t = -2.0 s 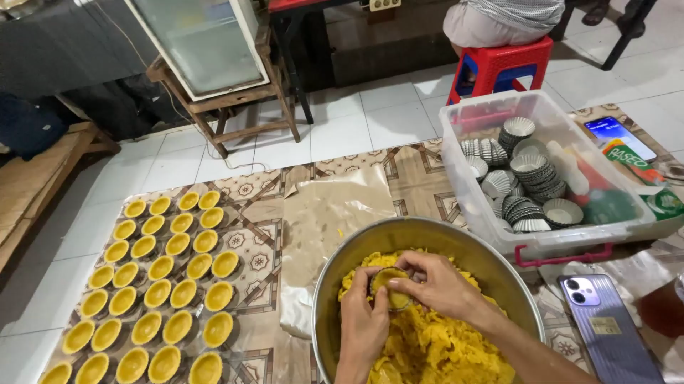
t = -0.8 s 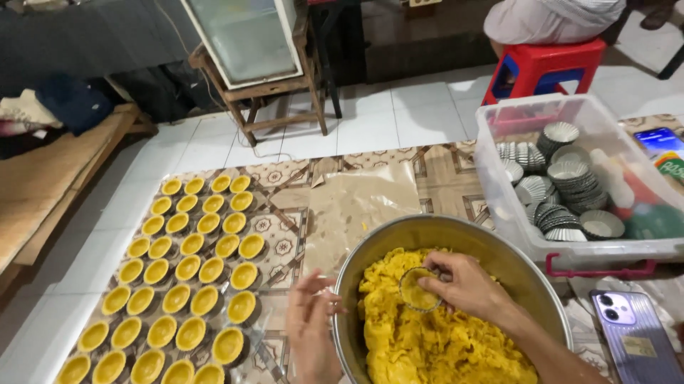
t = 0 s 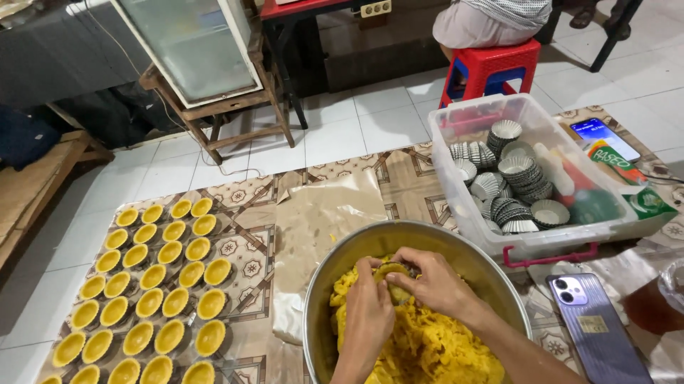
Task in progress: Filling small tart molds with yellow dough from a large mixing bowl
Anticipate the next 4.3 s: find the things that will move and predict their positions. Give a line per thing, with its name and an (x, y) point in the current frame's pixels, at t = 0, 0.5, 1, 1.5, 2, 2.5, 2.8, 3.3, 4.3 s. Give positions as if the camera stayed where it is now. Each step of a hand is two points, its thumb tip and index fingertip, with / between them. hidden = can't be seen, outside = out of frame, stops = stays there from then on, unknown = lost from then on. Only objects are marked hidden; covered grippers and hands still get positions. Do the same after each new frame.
left hand: (380, 283)/(383, 270) (384, 279)/(382, 266) (381, 284)/(383, 274) (377, 282)/(380, 277) (373, 281)/(376, 277) (376, 267)/(379, 260) (372, 279)/(373, 276) (377, 280)/(379, 267) (390, 277)/(382, 268)

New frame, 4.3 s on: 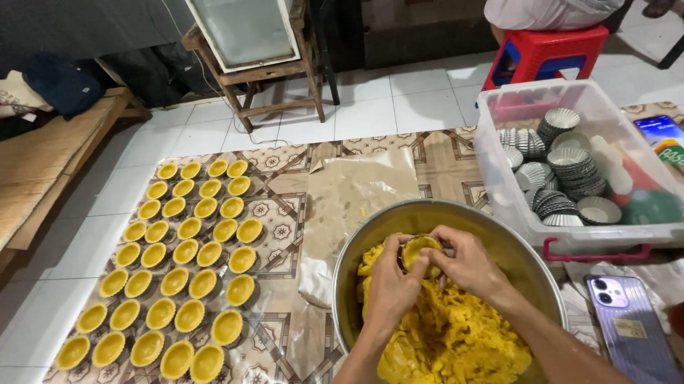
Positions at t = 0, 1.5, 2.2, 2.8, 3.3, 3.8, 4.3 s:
left hand: (426, 250)/(417, 242) (411, 250)/(415, 235) (411, 251)/(414, 237) (412, 258)/(408, 231) (409, 253)/(417, 246) (411, 260)/(415, 238) (412, 260)/(412, 240)

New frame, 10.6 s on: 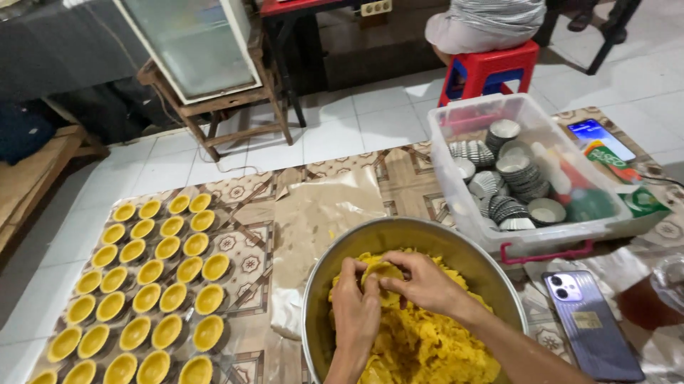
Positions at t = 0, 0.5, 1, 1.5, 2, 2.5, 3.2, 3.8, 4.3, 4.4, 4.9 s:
left hand: (370, 275)/(368, 277) (385, 270)/(375, 279) (371, 280)/(374, 275) (373, 275)/(373, 276) (369, 275)/(371, 276) (365, 278)/(370, 274) (370, 274)/(372, 276) (369, 275)/(371, 274) (375, 272)/(371, 278) stops
right hand: (378, 278)/(370, 271) (381, 271)/(375, 275) (375, 266)/(364, 235) (384, 274)/(373, 273) (375, 277)/(371, 272) (376, 279)/(371, 275) (379, 273)/(375, 277) (376, 278)/(369, 269) (381, 274)/(374, 271) (380, 274)/(375, 275) (381, 275)/(379, 278)

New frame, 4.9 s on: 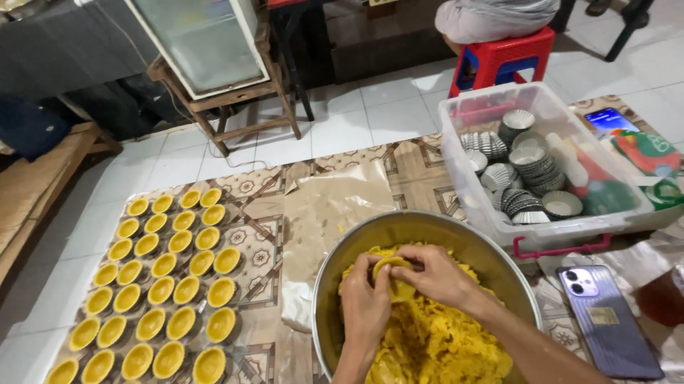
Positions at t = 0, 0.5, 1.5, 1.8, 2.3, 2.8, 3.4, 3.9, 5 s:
left hand: (384, 267)/(385, 266) (382, 267)/(382, 272) (383, 268)/(388, 270) (390, 269)/(387, 273) (381, 269)/(384, 271) (383, 265)/(389, 269) (388, 262)/(389, 261) (379, 269)/(377, 261) (371, 250)/(378, 269)

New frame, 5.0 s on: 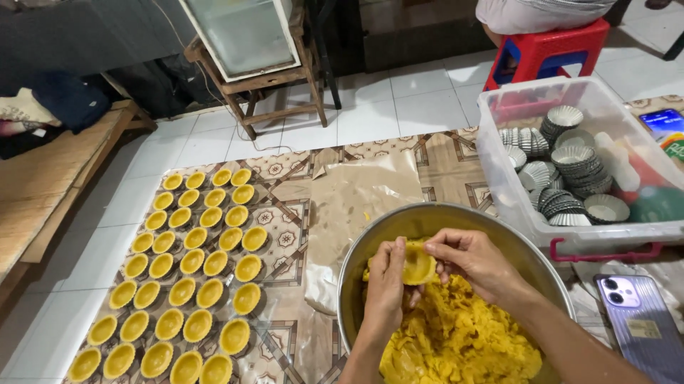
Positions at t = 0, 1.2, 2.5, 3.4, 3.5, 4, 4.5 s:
left hand: (402, 238)/(408, 258) (396, 236)/(399, 259) (416, 254)/(422, 254) (409, 263)/(408, 257) (411, 264)/(414, 257) (423, 259)/(420, 252) (413, 264)/(422, 255)
right hand: (427, 251)/(422, 253) (433, 242)/(431, 259) (426, 251)/(421, 256) (421, 263)/(417, 261) stops

